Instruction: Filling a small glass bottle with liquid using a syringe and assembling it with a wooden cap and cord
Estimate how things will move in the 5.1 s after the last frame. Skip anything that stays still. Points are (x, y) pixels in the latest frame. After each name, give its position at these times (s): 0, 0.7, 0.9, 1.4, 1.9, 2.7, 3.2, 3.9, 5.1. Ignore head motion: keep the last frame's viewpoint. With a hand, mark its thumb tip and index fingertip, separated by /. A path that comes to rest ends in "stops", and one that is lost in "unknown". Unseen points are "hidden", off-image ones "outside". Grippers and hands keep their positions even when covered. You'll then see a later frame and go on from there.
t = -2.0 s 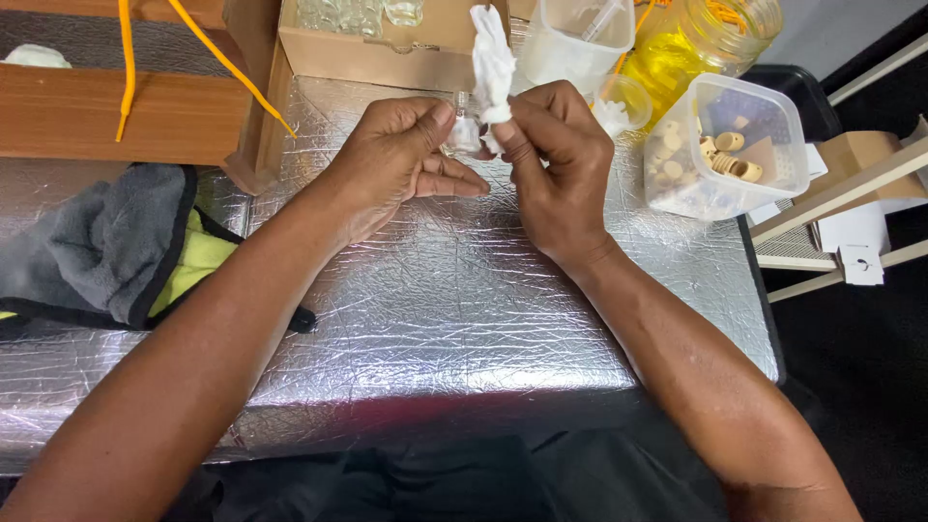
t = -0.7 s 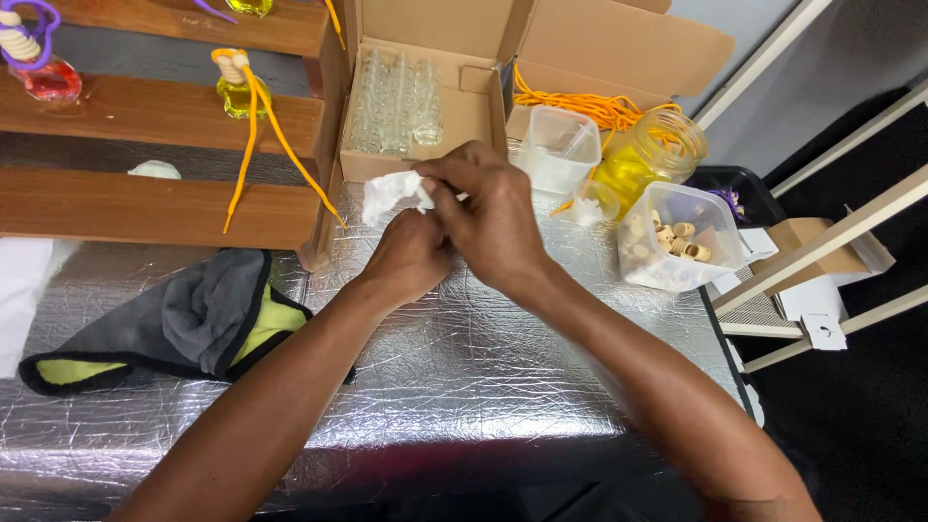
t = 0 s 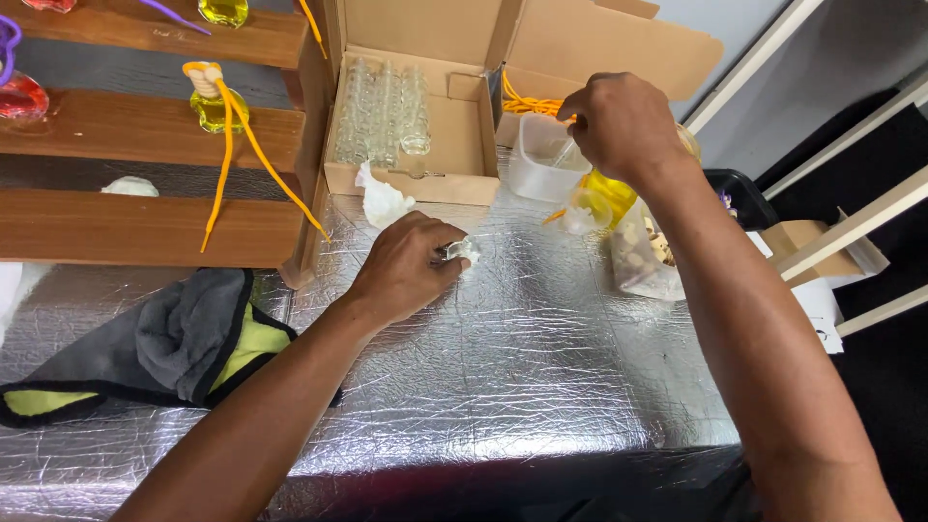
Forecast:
clear plastic syringe: (567, 146) (611, 82) (680, 66) (684, 112) hidden hidden hidden hidden (686, 118)
left hand: (467, 263)/(464, 248) (480, 256)/(471, 201) (484, 215)/(498, 190) (644, 172)/(648, 137) (663, 154)/(646, 147) (648, 140)/(641, 127) (653, 140)/(646, 133) (646, 125)/(646, 125) (663, 103)/(650, 113)
right hand: (583, 120)/(559, 113) (631, 85)/(624, 74) (705, 60)/(694, 58) (674, 101)/(707, 102) (652, 128)/(684, 122) (659, 142)/(657, 137) (702, 145)/(706, 145) (679, 143)/(692, 148) (716, 79)/(731, 97)

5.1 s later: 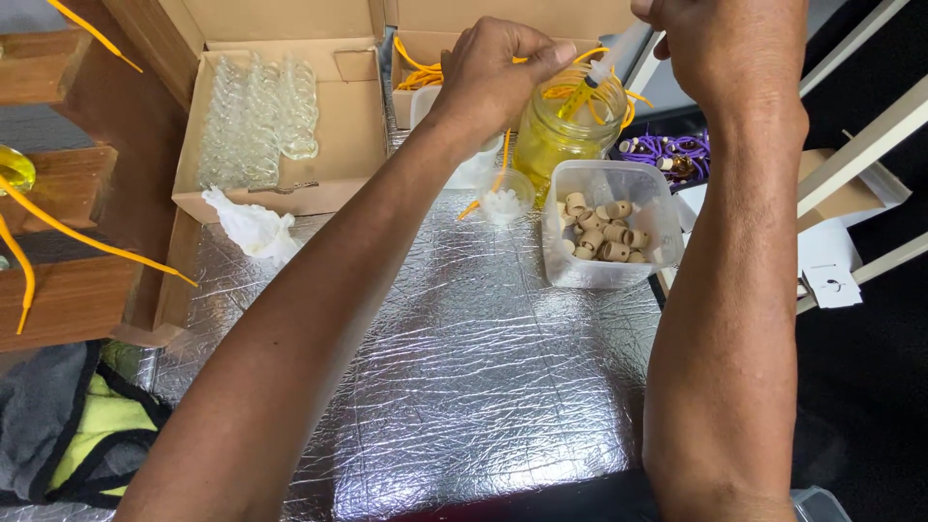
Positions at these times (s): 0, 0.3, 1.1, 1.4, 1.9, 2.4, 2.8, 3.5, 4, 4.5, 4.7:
small glass bottle: (366, 274) (366, 274) (366, 274) (379, 272) (400, 270) (402, 277) (404, 278) stops
clear plastic syringe: (615, 61) (609, 54) (491, 43) (415, 123) (418, 209) (399, 224) (396, 225) (380, 238) (376, 239) stops
left hand: (574, 48)/(566, 62) (589, 97)/(574, 82) (463, 60)/(427, 4) (389, 282)/(366, 231) (414, 286)/(397, 259) (411, 294)/(400, 261) (413, 297)/(403, 262) (413, 295)/(404, 270) (415, 296)/(406, 263) stops
right hand: (641, 3)/(662, 23) (635, 18)/(657, 37) (498, 2)/(542, 13) (405, 92)/(470, 39) (407, 204)/(457, 139) (393, 215)/(429, 153) (388, 217)/(425, 158) (368, 239)/(407, 176) (361, 239)/(404, 181) (355, 250)/(397, 180) (360, 246)/(395, 184)

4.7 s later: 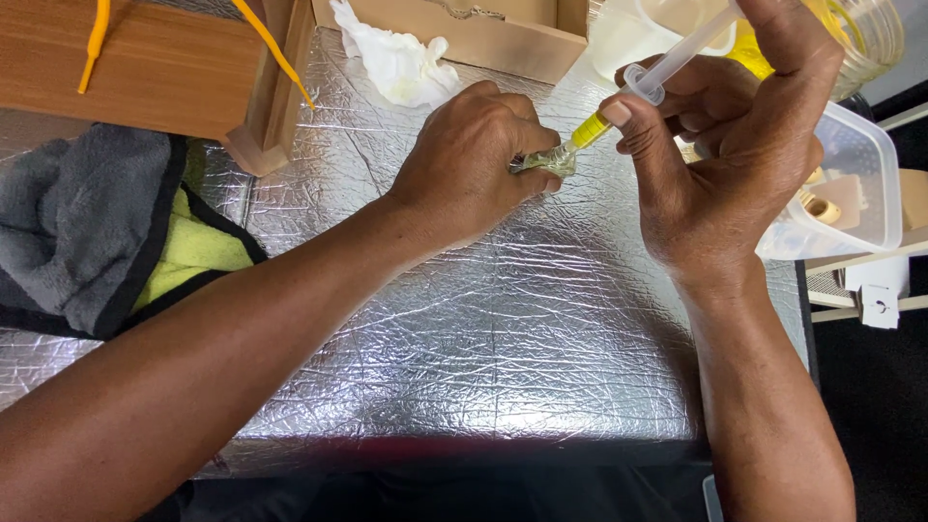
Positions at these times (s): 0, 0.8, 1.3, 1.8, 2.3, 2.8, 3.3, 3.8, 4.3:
right hand: (610, 90)/(738, 6) (605, 91)/(721, 14) (608, 90)/(722, 8) (611, 88)/(712, 14) (611, 91)/(706, 21) (609, 89)/(700, 23) (612, 87)/(697, 27) (612, 89)/(685, 32) (616, 87)/(686, 32)

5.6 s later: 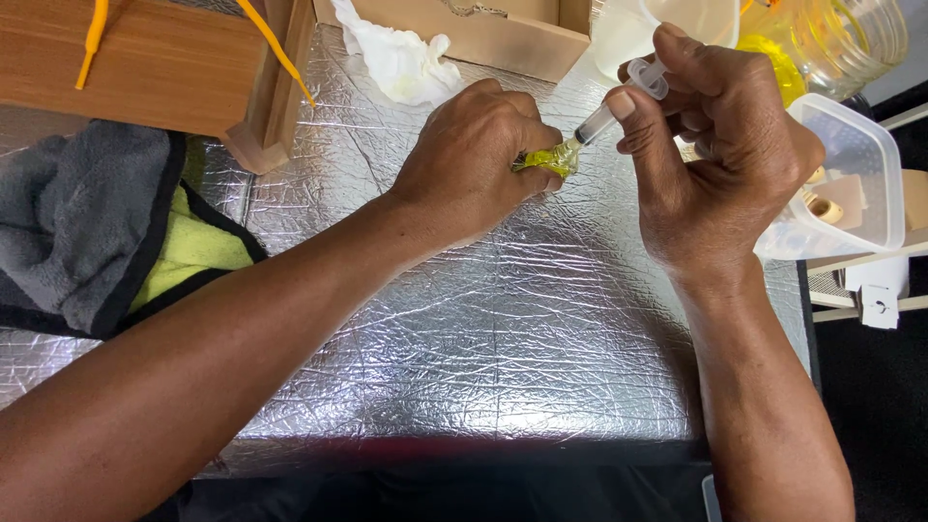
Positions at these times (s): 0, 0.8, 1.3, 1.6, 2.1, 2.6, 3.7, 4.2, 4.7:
small glass bottle: (550, 160) (546, 156) (612, 166) stops
clear plastic syringe: (616, 104) outside outside outside hidden hidden outside outside outside
left hand: (560, 188)/(552, 162) (546, 195)/(553, 133) (678, 122)/(694, 68) (837, 75)/(845, 37) (867, 1)/(832, 3) outside outside outside (816, 17)/(803, 13)
right hand: (622, 79)/(667, 50) outside outside outside (909, 13)/outside (883, 42)/(863, 25) outside outside (887, 15)/(909, 9)

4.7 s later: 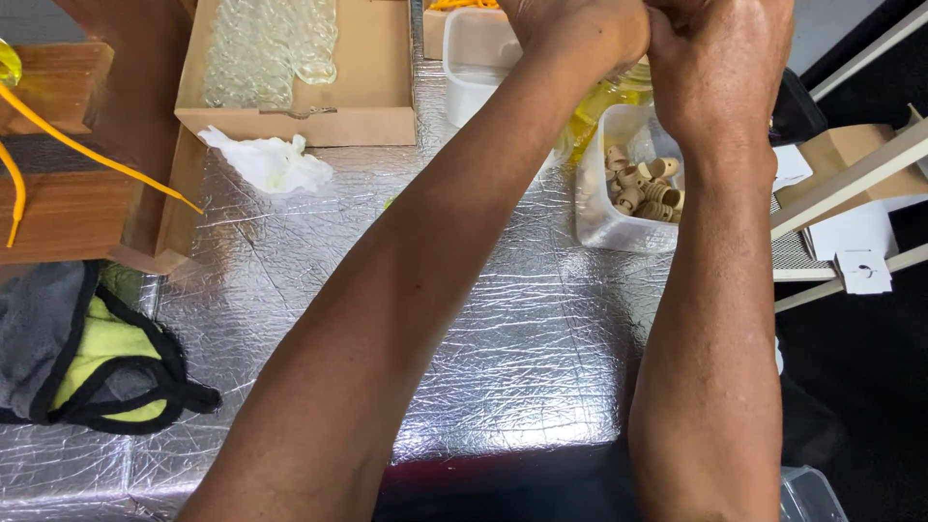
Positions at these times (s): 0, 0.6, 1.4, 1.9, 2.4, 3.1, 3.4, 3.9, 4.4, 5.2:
clear plastic syringe: outside outside outside outside outside (426, 113) (415, 143) (401, 148) (387, 159) (394, 158)
left hand: (626, 38)/(621, 36) (670, 1)/(629, 20) outside/(630, 21) outside (504, 91)/(479, 94) (416, 234)/(403, 206) stops
right hand: (659, 29)/(669, 22) outside/(665, 9) outside outside (704, 4)/(729, 3) (417, 124)/(451, 45) (411, 142)/(434, 77) (394, 155)/(419, 85) (383, 163)/(397, 102) (393, 161)/(401, 106)

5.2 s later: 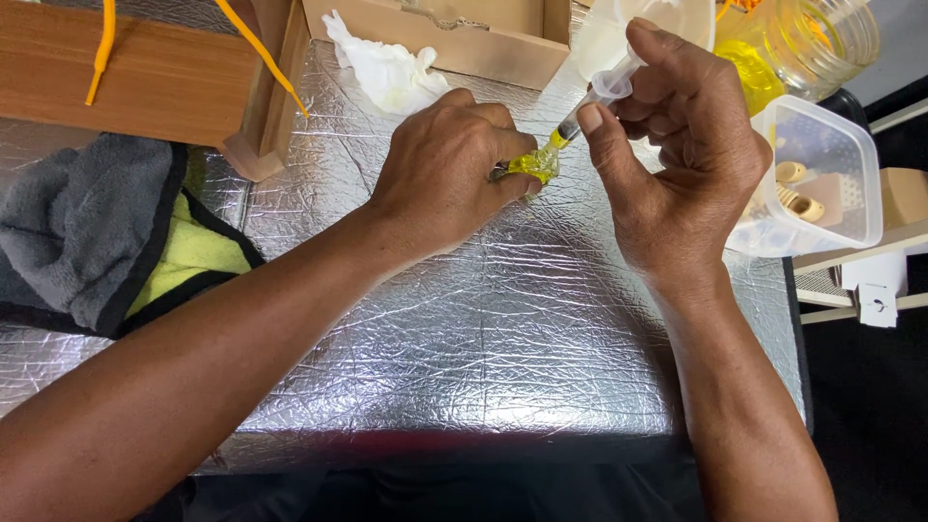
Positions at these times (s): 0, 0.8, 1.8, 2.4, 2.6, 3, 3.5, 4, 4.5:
clear plastic syringe: (597, 97) (594, 100) (584, 106) (584, 103) (629, 83) (719, 32) outside (629, 45) hidden
left hand: (540, 188)/(535, 156) (539, 187)/(532, 163) (537, 186)/(526, 164) (529, 184)/(527, 152) (530, 182)/(523, 157) (519, 178)/(525, 151) stops
right hand: (590, 101)/(642, 36) (589, 102)/(632, 45) (590, 100)/(632, 55) (591, 105)/(628, 56) (636, 85)/(692, 33) (737, 13)/(800, 2) outside (689, 101)/(670, 101) (674, 111)/(673, 109)

